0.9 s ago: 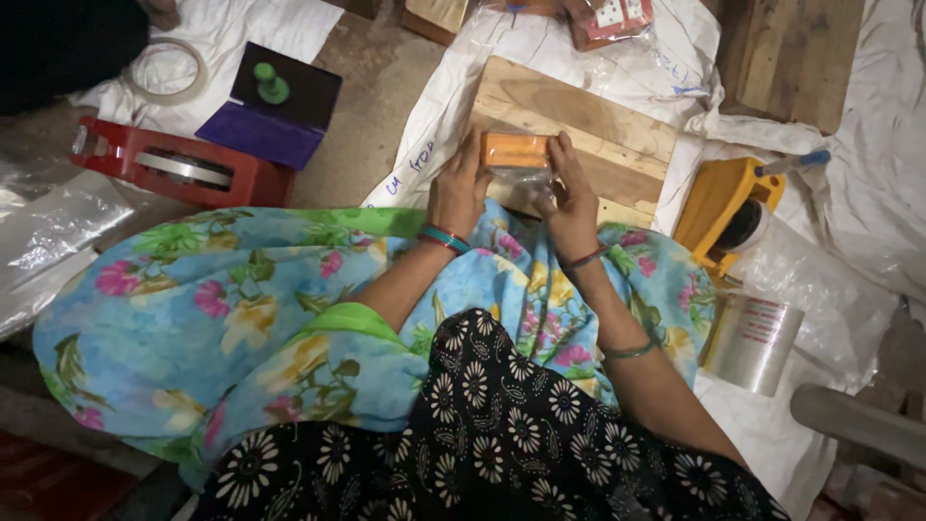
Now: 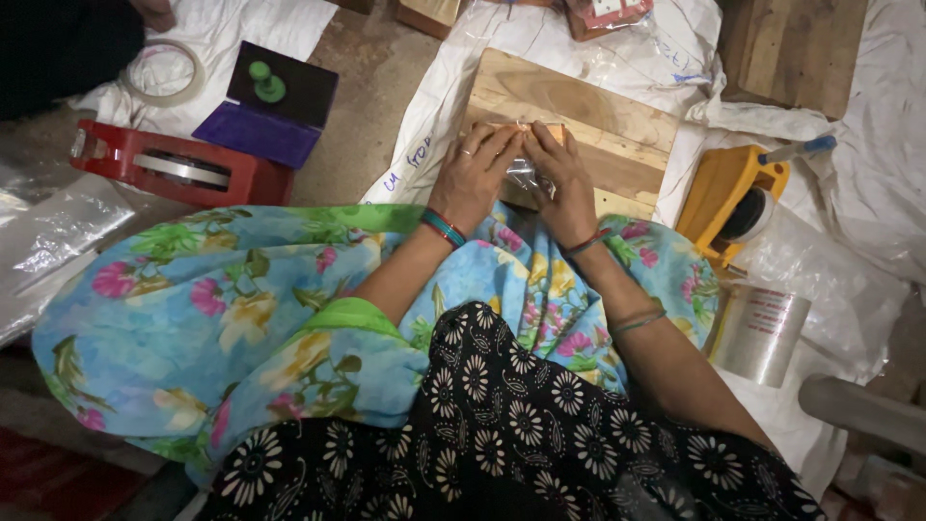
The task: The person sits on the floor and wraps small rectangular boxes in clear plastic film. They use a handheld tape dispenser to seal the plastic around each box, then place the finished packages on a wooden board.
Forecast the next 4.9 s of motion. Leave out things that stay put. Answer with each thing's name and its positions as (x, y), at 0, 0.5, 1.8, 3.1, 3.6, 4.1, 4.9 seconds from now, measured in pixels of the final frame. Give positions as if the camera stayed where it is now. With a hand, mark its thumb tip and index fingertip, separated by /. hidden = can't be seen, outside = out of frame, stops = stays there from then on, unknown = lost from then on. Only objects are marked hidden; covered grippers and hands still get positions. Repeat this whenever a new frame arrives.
left hand: (501, 171)/(517, 134) (510, 161)/(523, 147) (520, 158)/(526, 138) (510, 149)/(516, 130) (505, 140)/(510, 126) (498, 137)/(510, 129) (521, 161)/(518, 123)
right hand: (534, 186)/(524, 136) (539, 161)/(527, 138) (549, 151)/(538, 140) (525, 150)/(526, 129) (527, 146)/(529, 120) (541, 139)/(538, 138) (551, 146)/(550, 145)

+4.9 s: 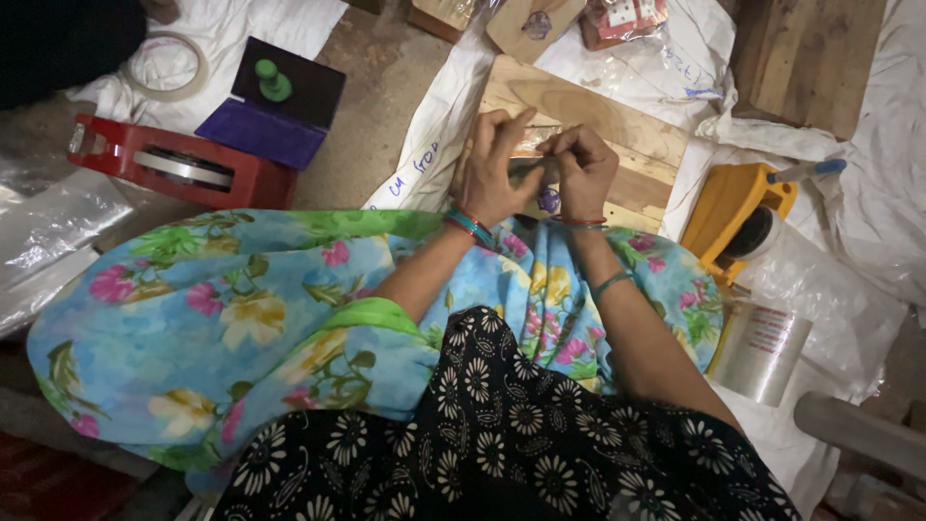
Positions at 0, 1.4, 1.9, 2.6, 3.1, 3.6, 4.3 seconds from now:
small orange box in clear plastic film: (530, 145) (545, 143) (550, 146) (538, 142) (539, 142) (555, 162) (543, 163)
left hand: (531, 166)/(530, 128) (534, 161)/(538, 153) (535, 172)/(543, 158) (537, 172)/(544, 160) (535, 178)/(540, 147) (525, 191)/(553, 171) (520, 184)/(513, 140)
right hand: (560, 152)/(560, 151) (740, 300)/(741, 304) (744, 246)/(735, 248) (554, 157)/(574, 152) (535, 181)/(555, 185) (746, 247)/(757, 244) (752, 272)/(748, 272)

